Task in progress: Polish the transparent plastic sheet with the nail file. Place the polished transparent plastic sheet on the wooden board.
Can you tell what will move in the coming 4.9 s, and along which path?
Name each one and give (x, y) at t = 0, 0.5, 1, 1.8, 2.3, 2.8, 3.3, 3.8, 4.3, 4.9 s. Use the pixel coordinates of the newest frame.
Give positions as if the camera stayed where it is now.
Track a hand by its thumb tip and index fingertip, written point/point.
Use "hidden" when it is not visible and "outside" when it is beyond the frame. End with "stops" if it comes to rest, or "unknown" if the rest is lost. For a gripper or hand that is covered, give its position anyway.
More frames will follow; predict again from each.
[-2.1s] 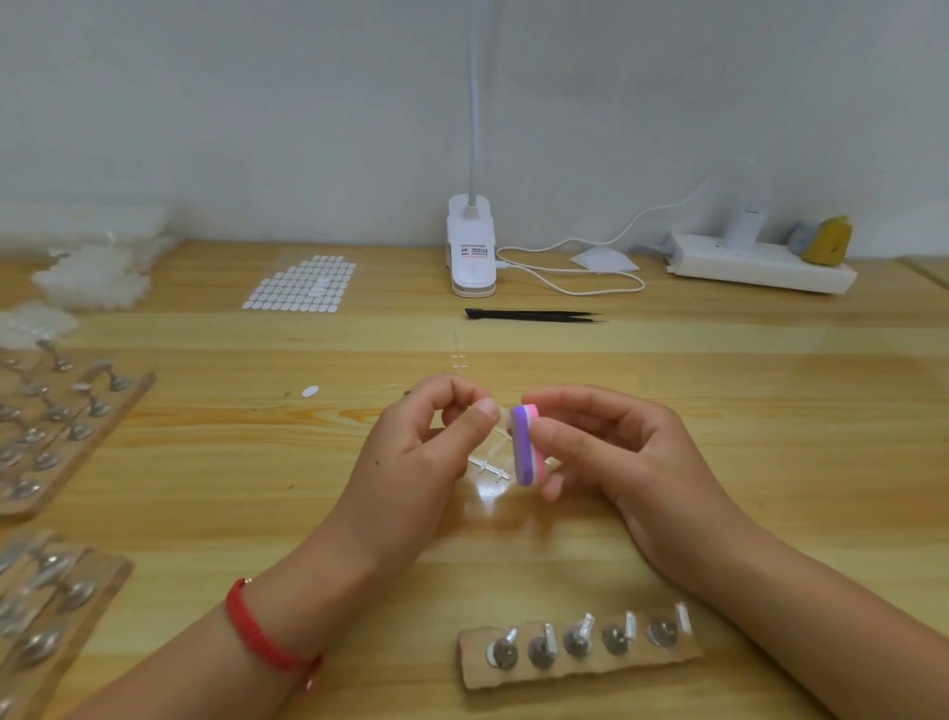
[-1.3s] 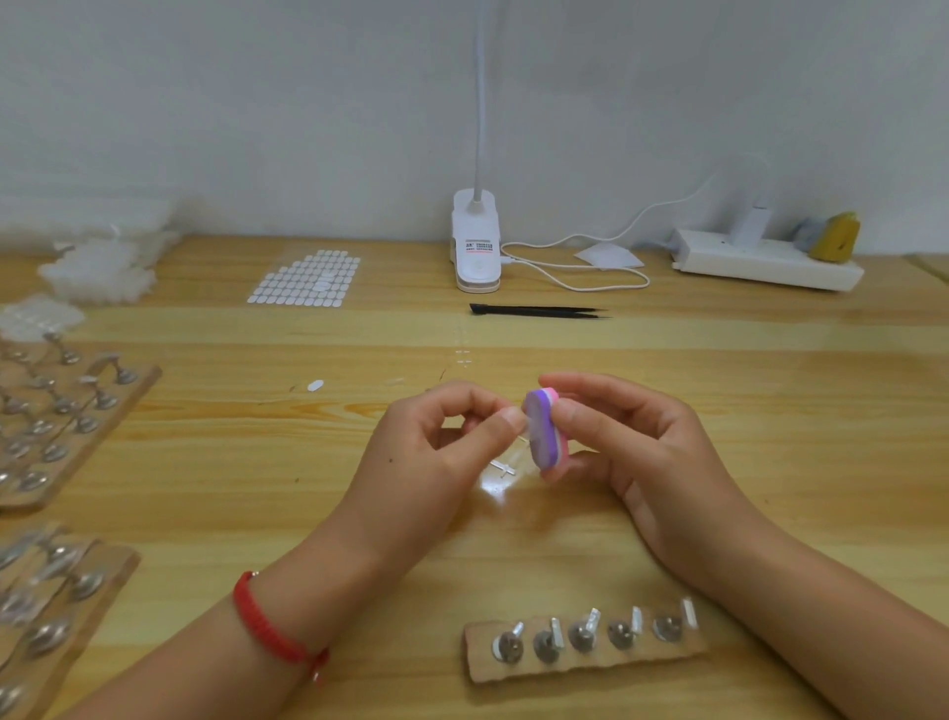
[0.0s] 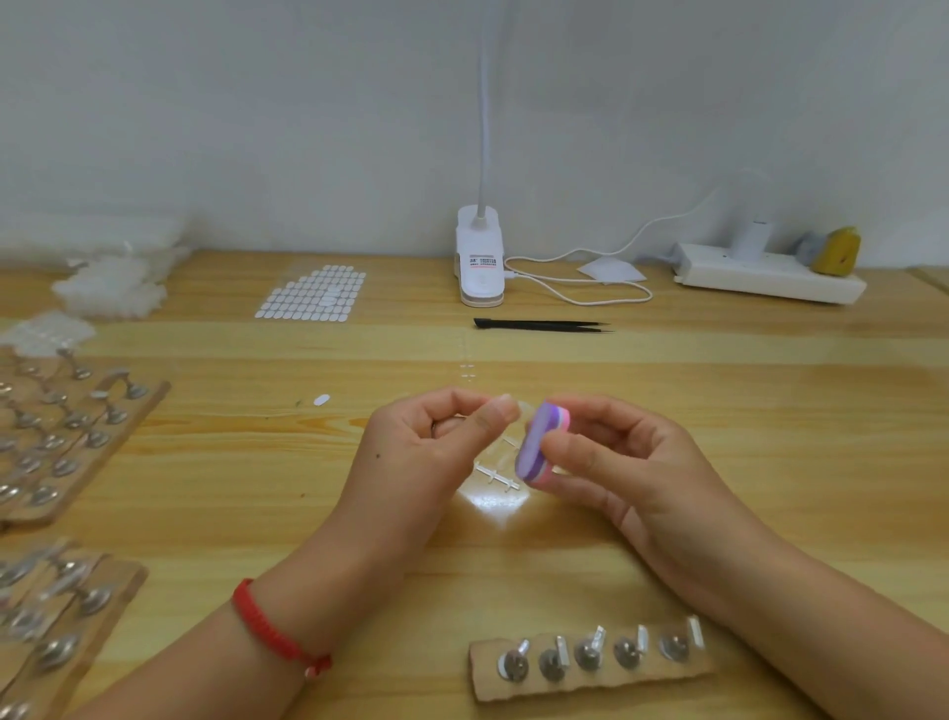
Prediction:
purple and pink nail buffer: (541, 442) (544, 446) (550, 442) (612, 468) (680, 411) (675, 403) (650, 474) (639, 499) (624, 449) (625, 446)
clear plastic nail tip: (522, 408) (518, 422) (524, 427) (553, 422) (660, 369) (659, 361) (578, 444) (569, 476) (521, 661) (525, 686)
small board with five metal nail stands: (590, 659) (590, 659) (590, 659) (590, 659) (581, 634) (608, 687) stops
left hand: (521, 402)/(527, 419) (534, 425)/(523, 450) (530, 428)/(511, 463) (562, 443)/(559, 456) (553, 710)/(508, 616) (416, 564)/(428, 513) (564, 591)/(562, 486) (589, 519)/(587, 467) outside/(548, 622) outside/(551, 652)
right hand: (562, 443)/(539, 406) (566, 445)/(535, 408) (543, 449)/(531, 403) (561, 423)/(558, 433) (666, 370)/(669, 380) (666, 361)/(667, 374) (576, 445)/(610, 481) (565, 460)/(569, 503) (569, 465)/(572, 473) (571, 450)/(558, 461)

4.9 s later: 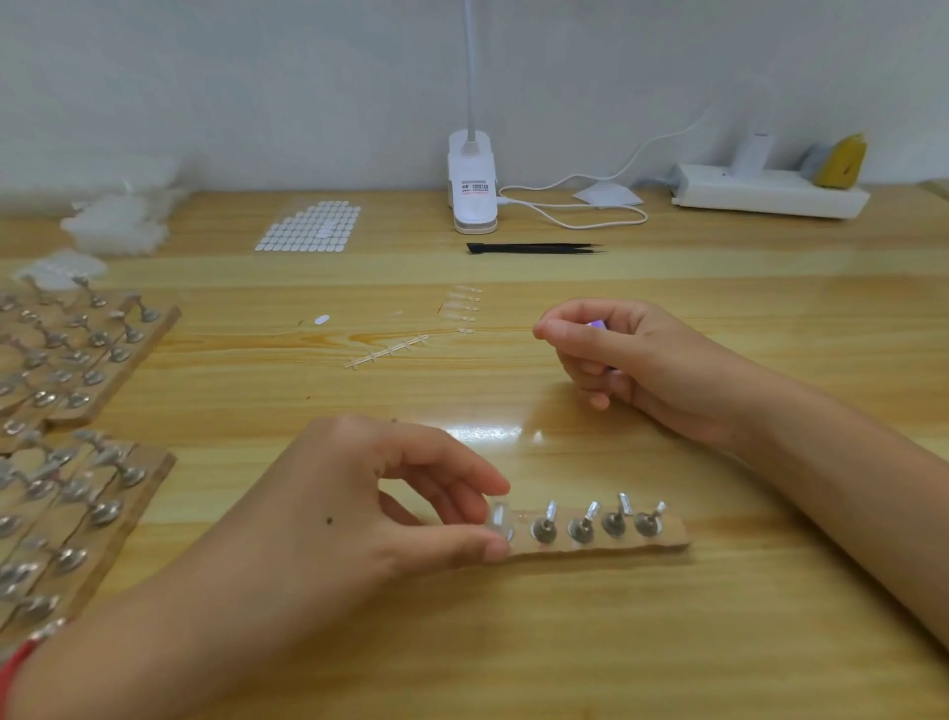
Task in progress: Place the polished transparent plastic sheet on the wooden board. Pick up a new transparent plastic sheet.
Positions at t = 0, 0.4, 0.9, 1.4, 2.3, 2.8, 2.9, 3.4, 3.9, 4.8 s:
purple and pink nail buffer: (598, 328) (596, 327) (594, 328) (598, 324) (623, 338) (614, 313) (611, 315) hidden hidden (584, 337)
clear plastic nail tip: hidden hidden hidden hidden hidden hidden hidden (545, 314) (549, 318) (515, 312)
clear plastic sprue with nail tips: (460, 307) (460, 307) (460, 307) (460, 307) (529, 279) (544, 287) (541, 285) (548, 282) (550, 289) (502, 393)
left hand: (528, 570)/(522, 489) (524, 565)/(522, 495) (521, 566)/(522, 485) (427, 399)/(440, 373) (516, 297)/(509, 283) (541, 316)/(518, 301) (539, 316)/(516, 301) (551, 324)/(543, 337) (551, 333)/(539, 343) (518, 312)/(506, 331)
right hand: (547, 334)/(537, 348) (543, 336)/(535, 349) (547, 338)/(535, 351) (550, 333)/(536, 347) (569, 297)/(557, 302) (558, 312)/(552, 324) (551, 313)/(542, 328) (559, 300)/(578, 327) (554, 302)/(589, 331) (581, 319)/(523, 306)

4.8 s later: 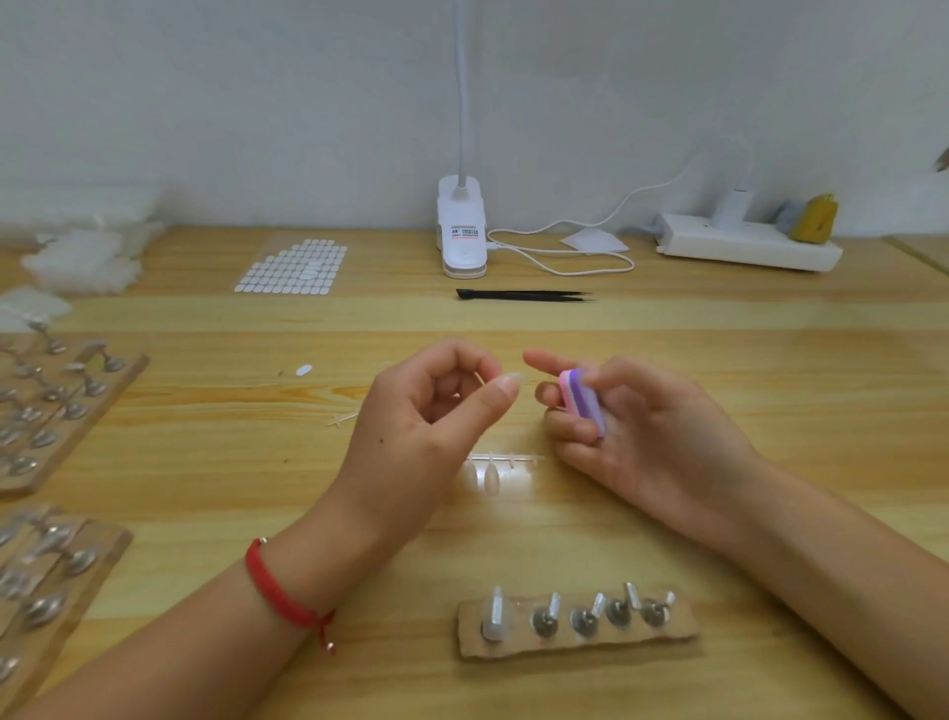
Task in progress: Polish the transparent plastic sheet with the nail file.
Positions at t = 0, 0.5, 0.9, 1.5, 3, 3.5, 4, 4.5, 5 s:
purple and pink nail buffer: (581, 402) (556, 403) (538, 407) (529, 400) (519, 415) (529, 399) (532, 395) (532, 395) (525, 403)
clear plastic nail tip: (512, 380) (532, 394) (518, 388) (515, 375) (504, 372) (515, 381) (516, 384) (519, 384) (511, 380)
left hand: (516, 381)/(503, 399) (540, 396)/(517, 408) (520, 385)/(510, 402) (510, 374)/(508, 394) (501, 367)/(500, 394) (510, 374)/(514, 400) stops
right hand: (579, 385)/(517, 366) (552, 387)/(506, 362) (544, 397)/(512, 360) (547, 393)/(513, 367) (535, 407)/(499, 380) (545, 399)/(509, 371) (547, 390)/(515, 365) (548, 393)/(515, 365) (541, 398)/(509, 367)

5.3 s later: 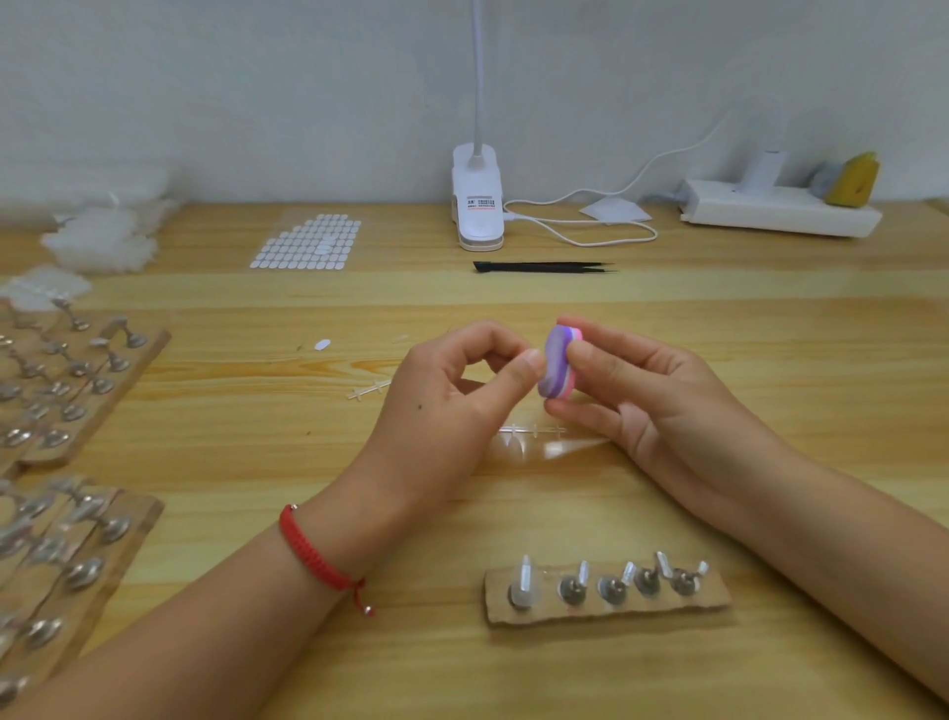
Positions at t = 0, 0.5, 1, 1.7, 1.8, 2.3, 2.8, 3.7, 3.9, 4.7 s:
purple and pink nail buffer: (559, 362) (558, 365) (560, 364) (548, 375) (560, 361) (556, 368) (553, 365) (542, 386) (550, 373) (560, 354)
left hand: (539, 349)/(539, 375) (535, 350)/(540, 374) (538, 354)/(541, 380) (529, 348)/(527, 376) (533, 351)/(537, 380) (541, 347)/(546, 377) (538, 348)/(529, 382) (529, 345)/(519, 385) stops
right hand: (577, 358)/(541, 333) (572, 360)/(539, 338) (575, 358)/(541, 335) (566, 363)/(533, 343) (575, 356)/(537, 334) (576, 359)/(535, 339) (574, 363)/(548, 340) (567, 371)/(547, 345) (567, 378)/(546, 346) (574, 359)/(555, 332)

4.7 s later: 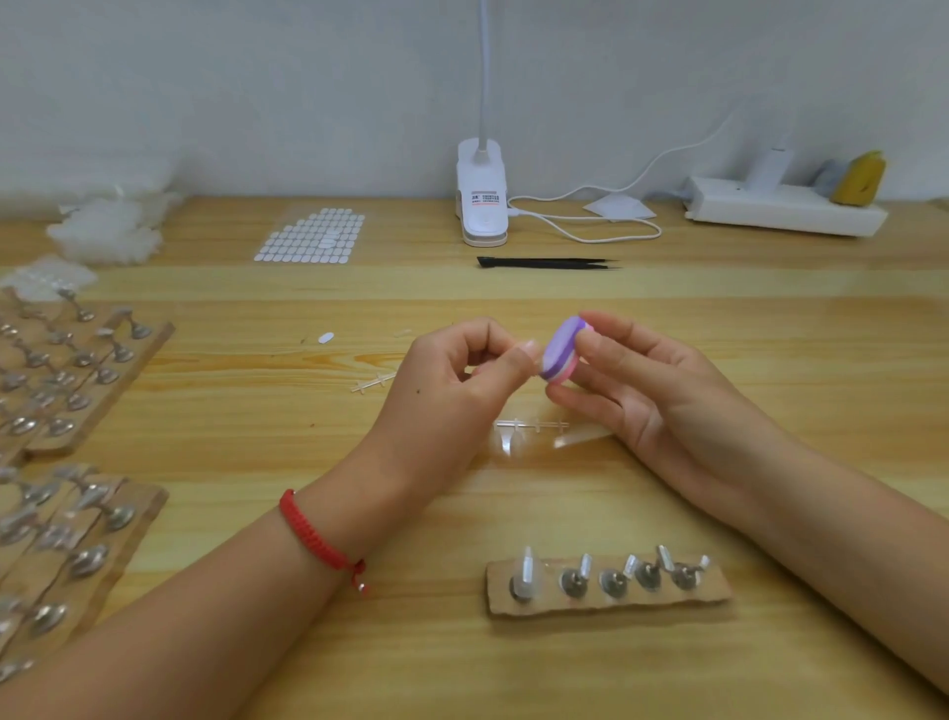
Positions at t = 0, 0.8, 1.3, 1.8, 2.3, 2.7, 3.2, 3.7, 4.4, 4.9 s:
purple and pink nail buffer: (564, 349) (560, 352) (551, 365) (552, 363) (550, 368) (578, 329) (557, 354) (550, 361) (560, 357) (568, 352)
clear plastic nail tip: (540, 353) (538, 350) (535, 345) (537, 347) (537, 352) (541, 335) (545, 331) (538, 340) (527, 352) (538, 362)
left hand: (534, 340)/(523, 380) (537, 334)/(522, 372) (527, 331)/(522, 370) (534, 334)/(531, 375) (538, 346)/(530, 386) (540, 323)/(535, 350) (545, 329)/(549, 331) (528, 336)/(532, 351) (520, 340)/(523, 366) (533, 347)/(533, 378)
right hand: (578, 353)/(559, 327) (579, 352)/(560, 330) (575, 359)/(561, 337) (573, 359)/(558, 337) (576, 366)/(553, 341) (602, 322)/(591, 304) (581, 348)/(571, 318) (578, 356)/(564, 327) (585, 352)/(562, 328) (587, 337)/(563, 318)

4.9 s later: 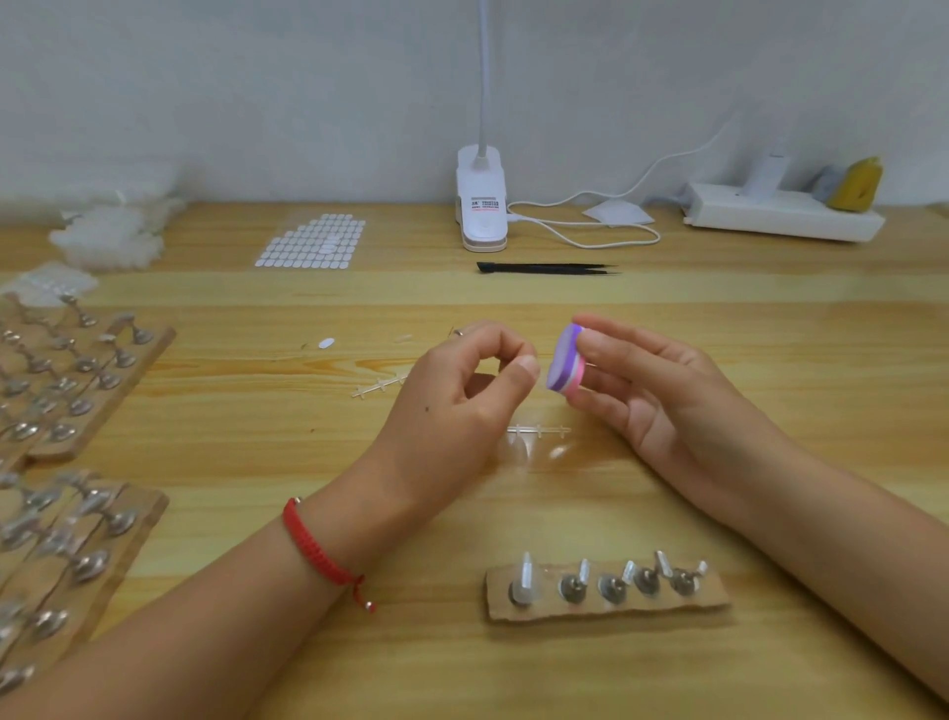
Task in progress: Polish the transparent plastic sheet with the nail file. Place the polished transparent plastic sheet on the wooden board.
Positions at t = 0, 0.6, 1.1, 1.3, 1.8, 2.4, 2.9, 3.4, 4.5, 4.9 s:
purple and pink nail buffer: (566, 358) (558, 375) (604, 332) (632, 375) (635, 405) (638, 450) (633, 413) (634, 416) (649, 399) (655, 396)
clear plastic nail tip: (537, 368) (525, 355) (538, 360) (553, 341) (572, 330) (561, 413) (578, 563) (583, 561) (585, 567) (581, 569)
left hand: (532, 353)/(532, 384) (529, 339)/(519, 367) (532, 342)/(530, 368) (551, 331)/(546, 351) (574, 335)/(582, 374) (585, 441)/(579, 416) (609, 614)/(595, 564) (621, 611)/(600, 570) (625, 609)/(589, 555) (628, 512)/(596, 437)
right hand: (585, 344)/(562, 324) (575, 364)/(548, 342) (618, 319)/(600, 302) (611, 343)/(583, 344) (572, 346)/(568, 346) (561, 427)/(563, 449) (584, 375)/(532, 368) (583, 382)/(530, 370) (594, 358)/(561, 347) (623, 364)/(561, 341)

